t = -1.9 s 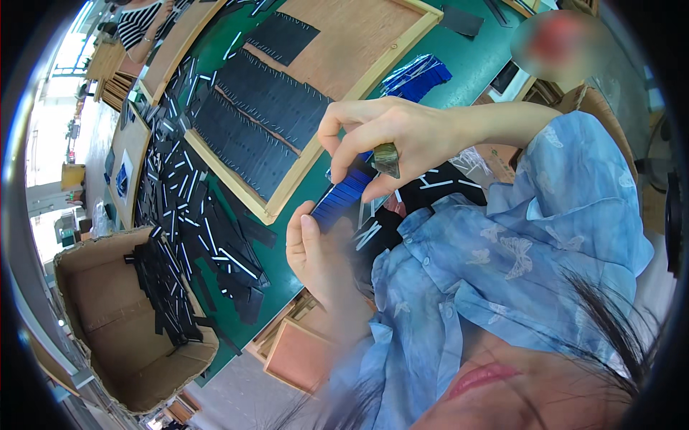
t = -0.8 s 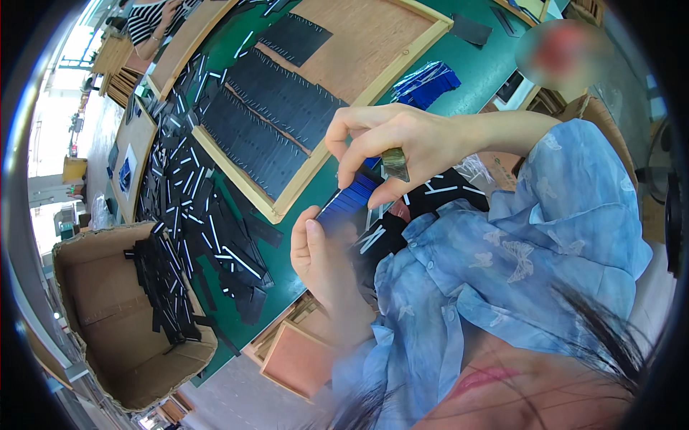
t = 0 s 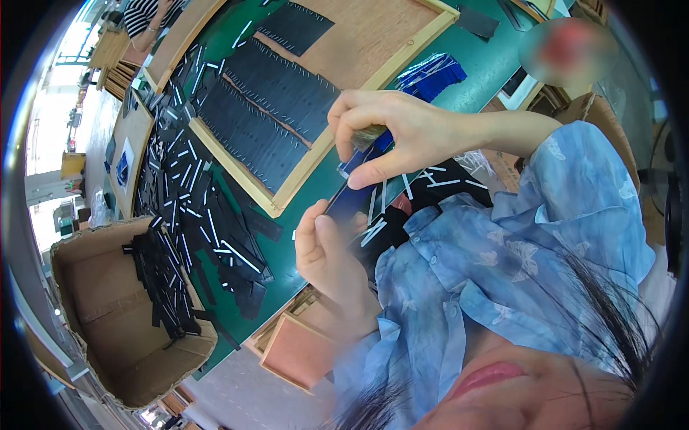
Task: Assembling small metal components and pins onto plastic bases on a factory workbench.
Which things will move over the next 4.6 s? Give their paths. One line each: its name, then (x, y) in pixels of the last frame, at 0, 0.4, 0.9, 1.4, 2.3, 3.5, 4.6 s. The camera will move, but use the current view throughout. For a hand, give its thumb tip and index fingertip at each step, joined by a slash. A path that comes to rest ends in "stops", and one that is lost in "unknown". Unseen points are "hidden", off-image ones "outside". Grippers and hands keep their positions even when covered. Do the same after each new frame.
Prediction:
small brass-colored metal tool: (368, 137) (364, 138) (369, 123) (354, 83) (332, 32) (277, 220) (314, 141)
black card with blue pins: (349, 198) (346, 201) (340, 186) (304, 42) hidden hidden hidden
black rectangular base card: hidden hidden hidden hidden (236, 267) (302, 238) (321, 214)
black card with white adhesive strip: hidden hidden hidden hidden (238, 274) (246, 264) (284, 244)
white adhesive backing strip: hidden hidden hidden hidden (232, 256) (302, 243) (321, 212)
left hand: (321, 218)/(321, 201) (320, 222)/(319, 206) (304, 214)/(300, 207) (295, 173)/(334, 142) (242, 260)/(233, 272) (242, 271)/(245, 243) (311, 237)/(314, 231)
right hand: (360, 179)/(355, 149) (351, 185)/(355, 158) (347, 161)/(351, 143) (332, 59)/(316, 41) (324, 43)/(302, 45) (290, 247)/(296, 224) (302, 194)/(299, 176)

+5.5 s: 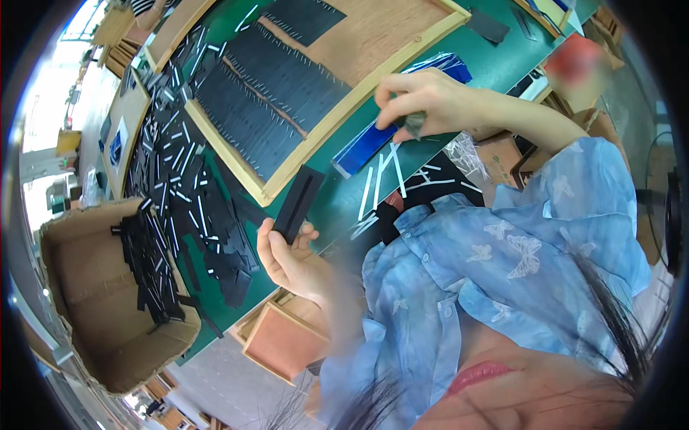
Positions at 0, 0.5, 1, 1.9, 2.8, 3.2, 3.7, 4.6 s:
small brass-colored metal tool: (415, 125) (432, 139) (431, 135) (422, 142) (387, 120) (387, 117) (339, 18) (350, 33)
black rectangular base card: (298, 204) (298, 192) (350, 169) (359, 177) (342, 184) (351, 153) (319, 27) hidden
strip of shiny blue pins: (364, 147) (365, 145) (363, 170) (355, 181) (343, 189) (350, 160) hidden hidden
left hand: (268, 236)/(267, 218) (255, 240)/(272, 207) (275, 215)/(320, 177) (309, 193)/(322, 178) (305, 205)/(301, 191) (310, 157)/(333, 133) (306, 187)/(300, 169) (228, 270)/(217, 277)
right hand: (407, 140)/(393, 129) (411, 131)/(395, 126) (410, 153)/(390, 134) (400, 170)/(382, 151) (363, 157)/(374, 140) (363, 164)/(339, 129) (341, 29)/(329, 20) (338, 49)/(316, 44)

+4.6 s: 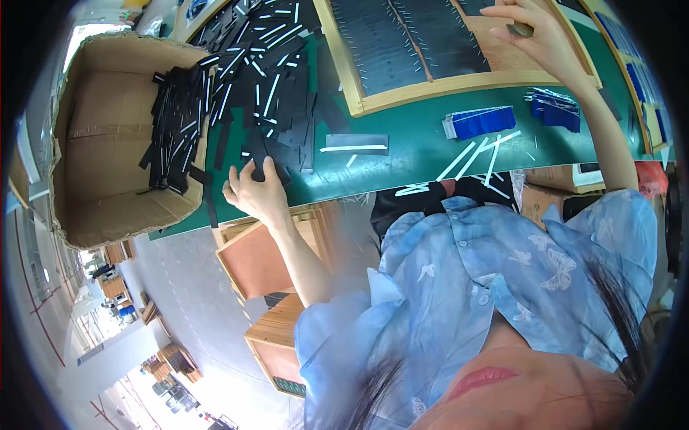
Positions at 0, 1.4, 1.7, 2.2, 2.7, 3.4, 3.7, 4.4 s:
small brass-colored metal tool: (521, 30) (519, 138) (526, 123) (536, 150) (535, 151) (535, 147) (538, 150) (539, 141)
black rectangular base card: (258, 156) (394, 125) (387, 125) (467, 132) (470, 138) (472, 144) stops
strip of shiny blue pins: (481, 123) (470, 121) (476, 119) (467, 141) (467, 144) (460, 146) stops
left hand: (262, 164)/(246, 166) (357, 133)/(364, 116) (342, 141)/(361, 122) (388, 126)/(430, 121) (403, 129)/(441, 123) (418, 129)/(430, 122) (421, 127)/(433, 120) (411, 130)/(426, 123)
right hand: (503, 33)/(489, 17) (507, 148)/(503, 133) (512, 131)/(507, 107) (507, 149)/(509, 126) (509, 154)/(509, 129) (503, 165)/(502, 135) (505, 165)/(505, 137) (506, 158)/(501, 127)

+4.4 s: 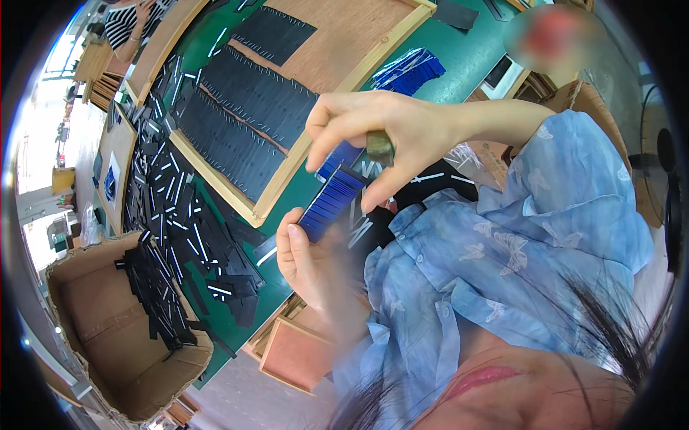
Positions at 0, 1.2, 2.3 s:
small brass-colored metal tool: (380, 147) (370, 132) (299, 35)
black rectangular base card: (331, 203) (333, 199) (282, 49)
left hand: (284, 227)/(296, 206) (299, 220)/(295, 209) (298, 212)/(290, 191)
right hand: (361, 192)/(333, 174) (350, 172)/(354, 156) (305, 49)/(292, 42)

